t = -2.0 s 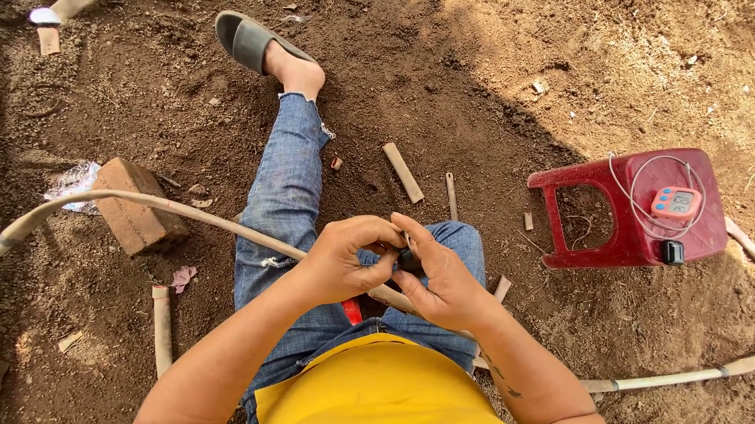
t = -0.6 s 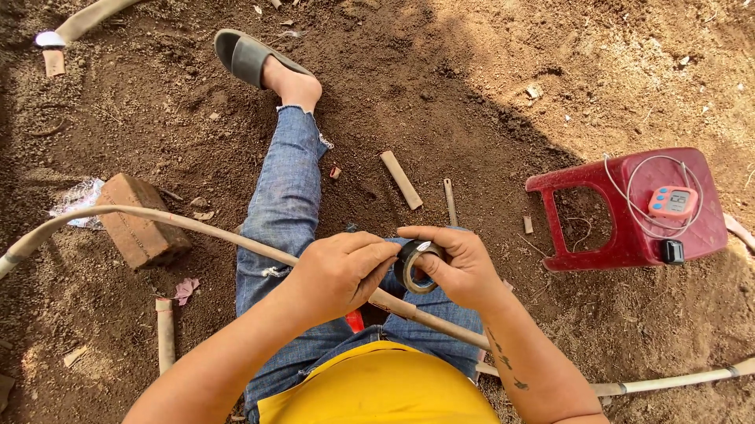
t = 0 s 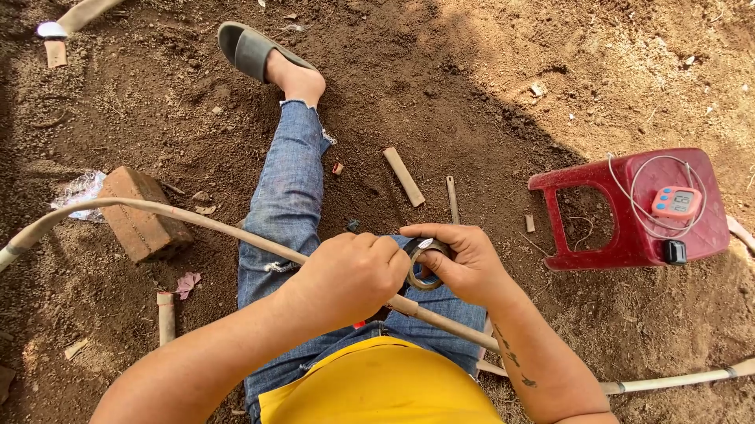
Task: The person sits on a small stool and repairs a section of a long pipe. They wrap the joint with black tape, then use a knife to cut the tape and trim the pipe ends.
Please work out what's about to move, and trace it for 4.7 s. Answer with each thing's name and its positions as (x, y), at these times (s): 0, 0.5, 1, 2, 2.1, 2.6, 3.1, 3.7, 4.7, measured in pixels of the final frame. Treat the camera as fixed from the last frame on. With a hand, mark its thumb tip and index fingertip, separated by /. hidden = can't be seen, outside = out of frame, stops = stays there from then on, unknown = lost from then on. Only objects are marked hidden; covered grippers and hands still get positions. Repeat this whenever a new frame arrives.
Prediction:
roll of black tape: (426, 264) (431, 260) (411, 249) (405, 250) (405, 250) (400, 244) (401, 235) (402, 233) (401, 245)
left hand: (392, 267)/(390, 260) (399, 256)/(402, 256) (395, 251)/(402, 228) (389, 252)/(415, 228) (388, 253)/(416, 228) (383, 240)/(401, 214) (385, 243)/(390, 235) (383, 251)/(377, 250) (340, 223)/(348, 224)
right hand: (415, 257)/(406, 235) (423, 253)/(416, 229) (406, 258)/(412, 231) (417, 259)/(410, 262) (416, 260)/(410, 263) (405, 262)/(397, 252) (387, 259)/(394, 246) (393, 260)/(393, 248) (401, 266)/(402, 256)

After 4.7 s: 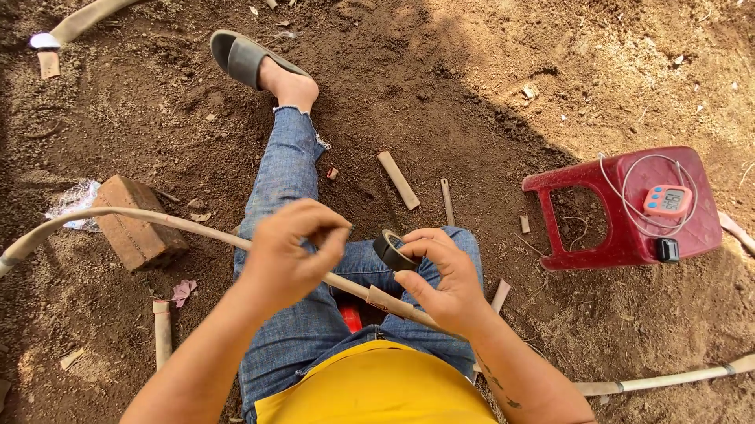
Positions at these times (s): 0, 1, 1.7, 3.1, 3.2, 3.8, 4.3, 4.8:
roll of black tape: (396, 250) (389, 248) (393, 263) (399, 258) (401, 263) (450, 276) (517, 244) (537, 224)
long beige pipe with sleeve joint: (239, 243) (239, 243) (239, 243) (239, 243) (239, 243) (295, 265) (291, 246) (223, 259)
left hand: (336, 229)/(344, 230) (366, 236)/(371, 240) (358, 227)/(364, 242) (361, 241)/(364, 250) (361, 243)/(365, 256) (383, 314)/(391, 295) (374, 267)/(371, 260) (345, 259)/(338, 250)
right hand: (397, 271)/(398, 261) (377, 271)/(385, 256) (381, 289)/(397, 268) (394, 277)/(394, 270) (397, 281)/(397, 274) (459, 285)/(449, 293) (551, 251)/(518, 248) (549, 246)/(528, 226)

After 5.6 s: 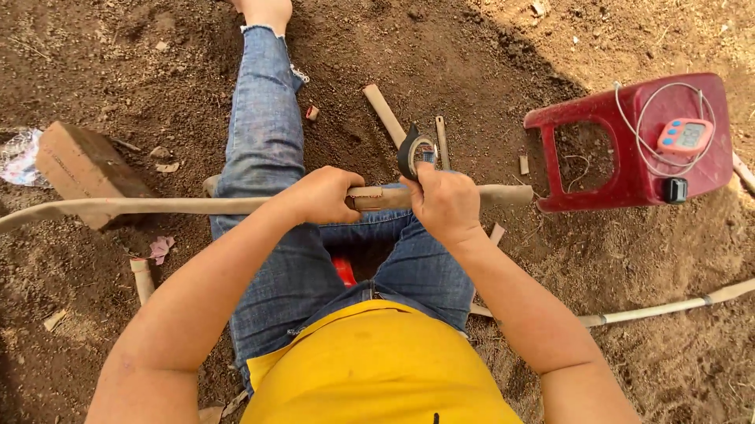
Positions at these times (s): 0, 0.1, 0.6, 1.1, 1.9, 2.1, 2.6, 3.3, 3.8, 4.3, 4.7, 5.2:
roll of black tape: (418, 157) (417, 158) (419, 156) (415, 159) (438, 202) (432, 171) (404, 180) (406, 181) (407, 214) (384, 224) stops
left hand: (353, 213)/(357, 202) (353, 212)/(359, 196) (364, 199)/(374, 173) (371, 219)/(368, 193) (375, 219)/(362, 212) (373, 221)/(361, 213) (372, 196)/(370, 211) (367, 215)/(368, 216) (367, 213)/(363, 214) (363, 198)/(374, 208) (371, 192)/(379, 207) (372, 194)/(377, 209)
right hand: (405, 178)/(421, 168) (405, 178)/(420, 167) (406, 177)/(422, 168) (405, 179)/(418, 172) (417, 216)/(423, 203) (415, 197)/(433, 178) (398, 202)/(411, 186) (397, 204)/(412, 188) (399, 236)/(391, 232) (375, 240)/(368, 239) stops

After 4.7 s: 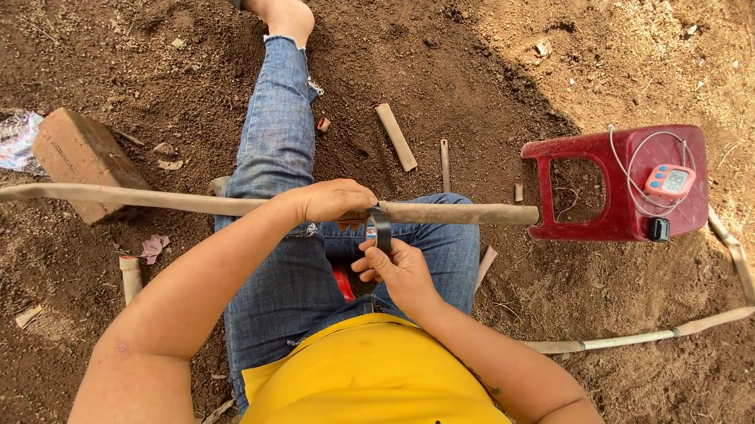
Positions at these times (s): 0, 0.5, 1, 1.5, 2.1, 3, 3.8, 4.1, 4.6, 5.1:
roll of black tape: (379, 232) (377, 234) (376, 239) (349, 288) (391, 229) (388, 243) (386, 236) (385, 236) (382, 243) (382, 247)
left hand: (370, 202)/(376, 217) (370, 203)/(374, 219) (372, 203)/(374, 219) (371, 187)/(372, 204) (377, 198)/(386, 208) (380, 210)/(386, 211) stops
right hand: (369, 247)/(360, 248) (369, 248)/(359, 249) (374, 252)/(361, 257) (363, 283)/(355, 296) (401, 242)/(378, 241) (399, 251)/(380, 256) (390, 246)/(375, 252) (387, 246)/(373, 250) (385, 252)/(370, 256) (383, 261)/(369, 264)

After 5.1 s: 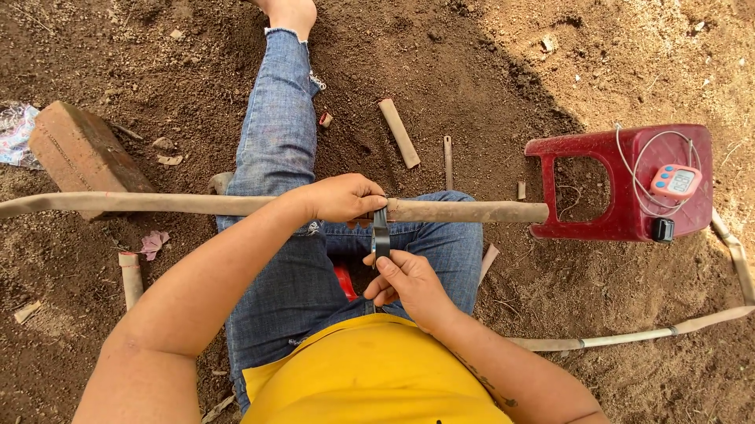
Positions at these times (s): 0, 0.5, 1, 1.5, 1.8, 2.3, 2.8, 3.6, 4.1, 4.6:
roll of black tape: (381, 245) (376, 250) (375, 250) (376, 244) (375, 238) (383, 205) (382, 203) (379, 208) (381, 210) (385, 211)
long beige pipe with sleeve joint: (250, 206) (251, 207) (253, 207) (253, 210) (254, 210) (252, 208) (233, 196) (246, 200) (249, 196) (254, 200)
left hand: (381, 202)/(379, 219) (379, 202)/(379, 218) (378, 201)/(383, 216) (379, 207)/(374, 211) (380, 213)/(372, 217) (376, 224)/(370, 228) (366, 228)/(355, 219) (369, 230)/(347, 238) (372, 230)/(349, 237) (375, 227)/(354, 239)
right hand: (382, 259)/(368, 262) (375, 264)/(363, 265) (373, 264)/(363, 260) (374, 255)/(366, 249) (377, 250)/(370, 243) (396, 212)/(376, 202) (423, 248)/(375, 193) (402, 256)/(362, 213) (400, 246)/(364, 213) (400, 246)/(366, 215)

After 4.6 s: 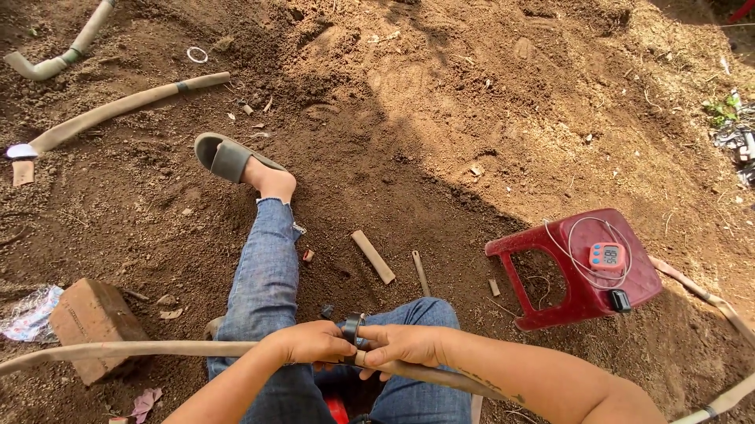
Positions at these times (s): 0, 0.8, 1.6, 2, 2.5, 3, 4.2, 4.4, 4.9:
roll of black tape: (353, 330) (352, 326) (354, 316) (358, 315) (356, 307) (363, 308) (365, 347) (366, 352) (373, 360)
long beige pipe with sleeve joint: (238, 349) (239, 349) (251, 339) (251, 343) (251, 339) (252, 340) (248, 336) (248, 339) (237, 358)
left hand: (351, 348)/(335, 365) (354, 346)/(336, 364) (363, 333)/(346, 351) (364, 340)/(349, 355) (352, 355)/(341, 329) (349, 330)/(338, 334) (341, 320)/(335, 325) (343, 327)/(337, 329) (345, 355)/(338, 356)
right hand: (368, 359)/(342, 339) (358, 343)/(347, 344) (347, 312)/(356, 325) (348, 298)/(355, 312) (354, 289)/(355, 304) (361, 297)/(362, 305) (361, 369)/(356, 358) (360, 373)/(356, 364) (373, 368)/(368, 360)

